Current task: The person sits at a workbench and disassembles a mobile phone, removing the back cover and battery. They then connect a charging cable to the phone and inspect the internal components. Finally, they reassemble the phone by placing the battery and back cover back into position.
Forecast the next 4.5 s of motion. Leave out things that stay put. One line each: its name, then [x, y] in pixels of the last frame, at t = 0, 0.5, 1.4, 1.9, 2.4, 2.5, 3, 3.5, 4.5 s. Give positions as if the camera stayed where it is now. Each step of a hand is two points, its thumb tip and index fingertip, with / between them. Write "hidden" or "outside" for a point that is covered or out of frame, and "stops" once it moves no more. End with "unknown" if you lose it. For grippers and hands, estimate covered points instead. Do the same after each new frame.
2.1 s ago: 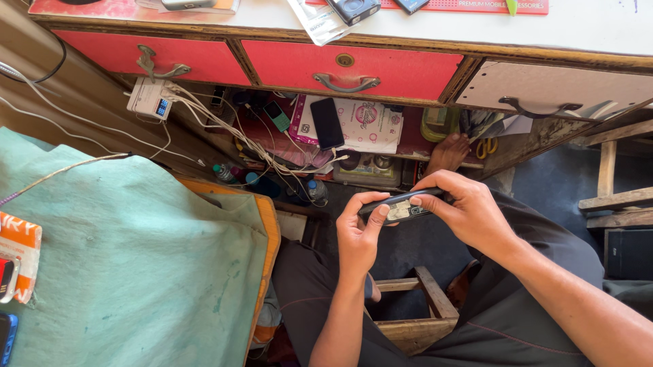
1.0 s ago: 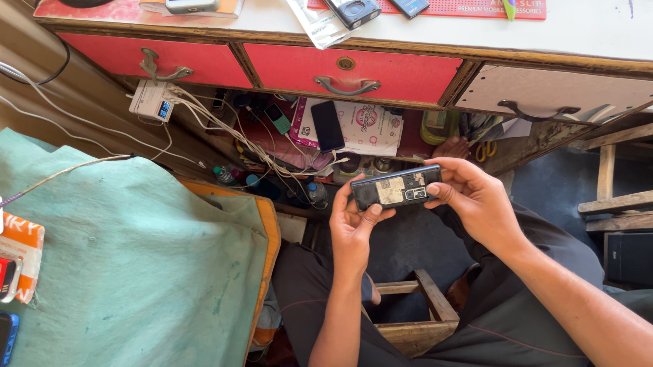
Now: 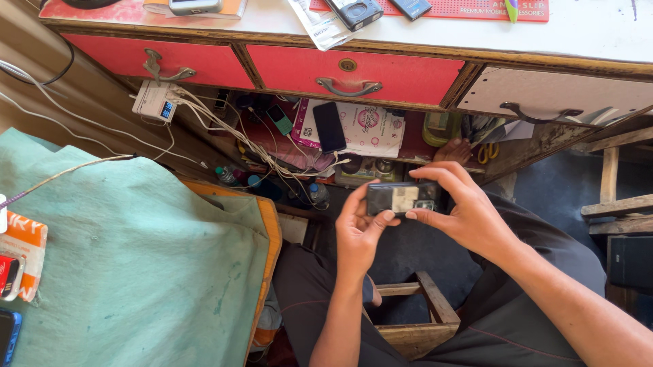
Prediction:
black keypad phone with open back: [402, 198] [422, 225] [414, 221] [415, 222] [423, 199] [422, 200] [421, 204] [422, 203] [426, 204]
left hand: [391, 210]/[378, 181] [412, 223]/[409, 206] [404, 215]/[403, 203] [407, 215]/[405, 204] [403, 212]/[406, 200] [400, 210]/[405, 198] [401, 209]/[402, 199] [402, 210]/[403, 200] [406, 213]/[407, 202]
right hand: [412, 215]/[416, 174] [413, 212]/[413, 188] [417, 204]/[419, 182] [418, 205]/[418, 189] [437, 183]/[438, 171] [437, 182]/[439, 169] [422, 197]/[429, 178] [423, 197]/[429, 177] [435, 184]/[429, 170]

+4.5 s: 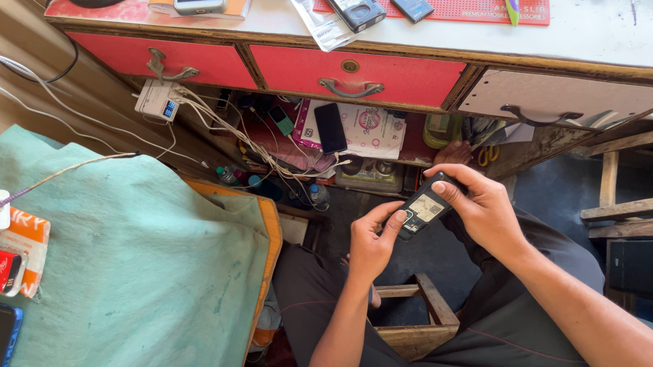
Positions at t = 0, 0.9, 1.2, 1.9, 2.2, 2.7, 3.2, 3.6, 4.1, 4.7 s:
black keypad phone with open back: [426, 205] [423, 192] [423, 191] [417, 189] [416, 192] [414, 194] [422, 201] [420, 210] [387, 195] [342, 163]
left hand: [406, 214]/[407, 203] [415, 225]/[405, 192] [419, 227]/[406, 191] [416, 224]/[402, 194] [412, 222]/[402, 196] [413, 221]/[401, 197] [403, 222]/[409, 202] [380, 210]/[419, 204] [356, 202]/[392, 188] [316, 171]/[349, 154]
right hand: [436, 185]/[430, 172] [453, 176]/[447, 158] [448, 178]/[444, 155] [433, 200]/[434, 154] [431, 204]/[433, 156] [427, 211]/[429, 155] [453, 187]/[443, 159] [450, 196]/[441, 166] [461, 170]/[455, 148] outside

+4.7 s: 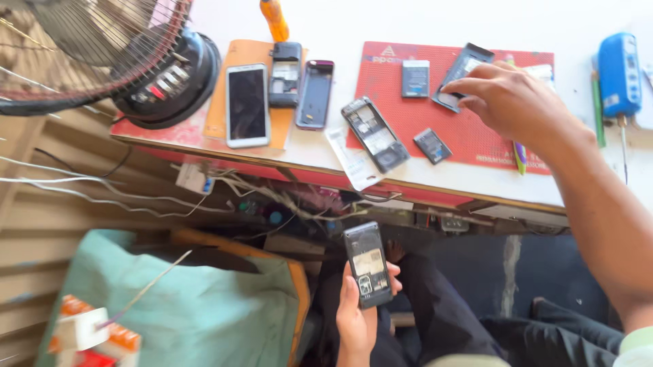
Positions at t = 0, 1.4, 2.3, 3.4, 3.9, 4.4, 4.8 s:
black keypad phone with open back: [368, 264] [498, 92] [536, 100] [507, 84] [533, 108] [506, 121] [507, 118]
left hand: [347, 275]/[373, 251] [519, 142]/[479, 49] [562, 145]/[517, 59] [528, 123]/[483, 45] [510, 155]/[496, 87] [515, 111]/[498, 92] [523, 100]/[506, 92]
right hand: [466, 103]/[451, 91] [549, 112]/[561, 78] [602, 138]/[593, 91] [547, 124]/[568, 78] [578, 98]/[570, 67] [525, 119]/[531, 78] [525, 111]/[524, 83]

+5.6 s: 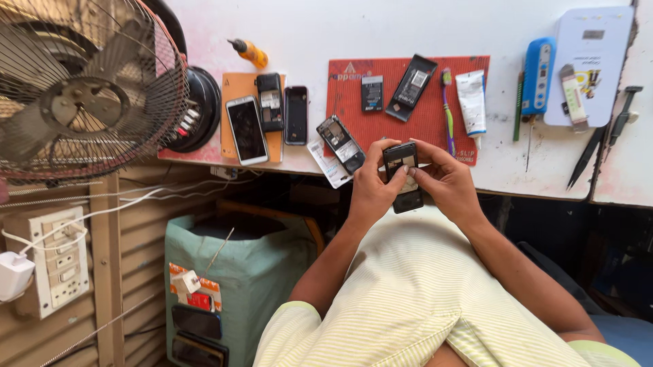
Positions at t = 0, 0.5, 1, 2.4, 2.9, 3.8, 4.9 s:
black keypad phone with open back: [403, 177] [400, 173] [414, 168] [389, 179] [409, 228] [424, 230] [431, 238]
left hand: [405, 167]/[396, 144] [384, 178]/[369, 165] [402, 180]/[401, 161] [372, 170]/[390, 160] [418, 189]/[421, 203] [452, 162]/[432, 199] [460, 158]/[457, 201]
right hand: [411, 170]/[411, 140] [422, 169]/[429, 143] [429, 133]/[425, 125] [426, 185]/[423, 180] [413, 227]/[397, 216] [426, 230]/[412, 219] [435, 237]/[417, 225]

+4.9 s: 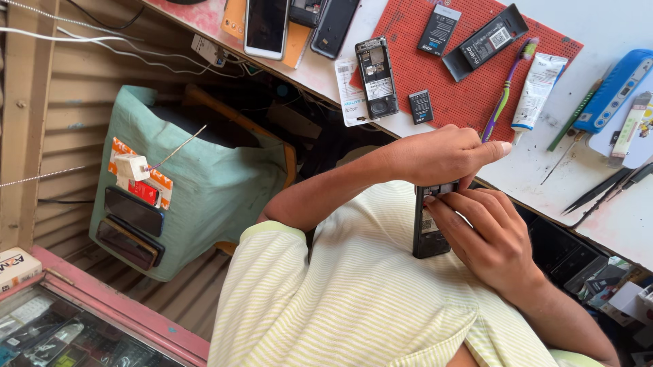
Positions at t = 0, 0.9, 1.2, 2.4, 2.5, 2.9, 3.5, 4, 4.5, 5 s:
black keypad phone with open back: [433, 217] [427, 221] [426, 222] [380, 200] [384, 171] [359, 92] [399, 91] [438, 91] [447, 79] [435, 73]
black phone battery with barcode label: [488, 43] [488, 43] [488, 43] [482, 46] [481, 45] [486, 90] [489, 101] [459, 89] [445, 88] [431, 82]
left hand: [504, 148]/[469, 189] [502, 152]/[454, 192] [500, 150]/[458, 193] [390, 170]/[397, 179] [380, 146]/[390, 153] [340, 93]/[351, 75] [374, 82]/[393, 75] [410, 73]/[436, 71] [437, 65]/[446, 62] [436, 58]/[438, 59]
right hand: [438, 218]/[431, 200] [428, 227]/[424, 207] [431, 235]/[423, 205] [467, 73]/[507, 34] [465, 72]/[504, 33] [478, 117]/[511, 77] [479, 124]/[506, 89] [448, 122]/[478, 78] [493, 87]/[511, 62] [504, 95]/[513, 79]

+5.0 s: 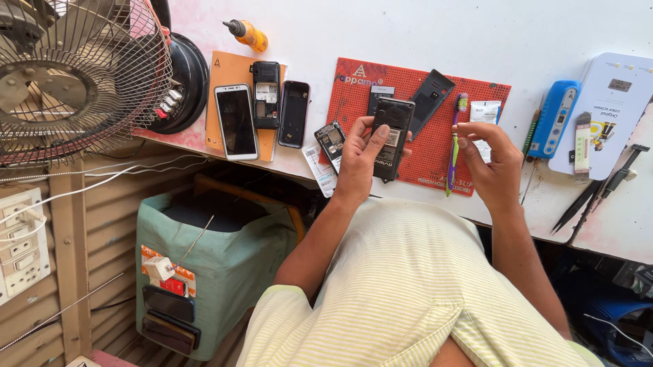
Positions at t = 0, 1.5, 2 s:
black keypad phone with open back: [389, 139] [393, 167] [385, 157]
black phone battery with barcode label: [388, 146] [396, 171] [501, 108]
left hand: [384, 128]/[389, 125] [383, 149]/[397, 127] [368, 140]/[387, 120]
right hand: [457, 140]/[460, 126] [394, 187]/[412, 158] [523, 101]/[530, 92]

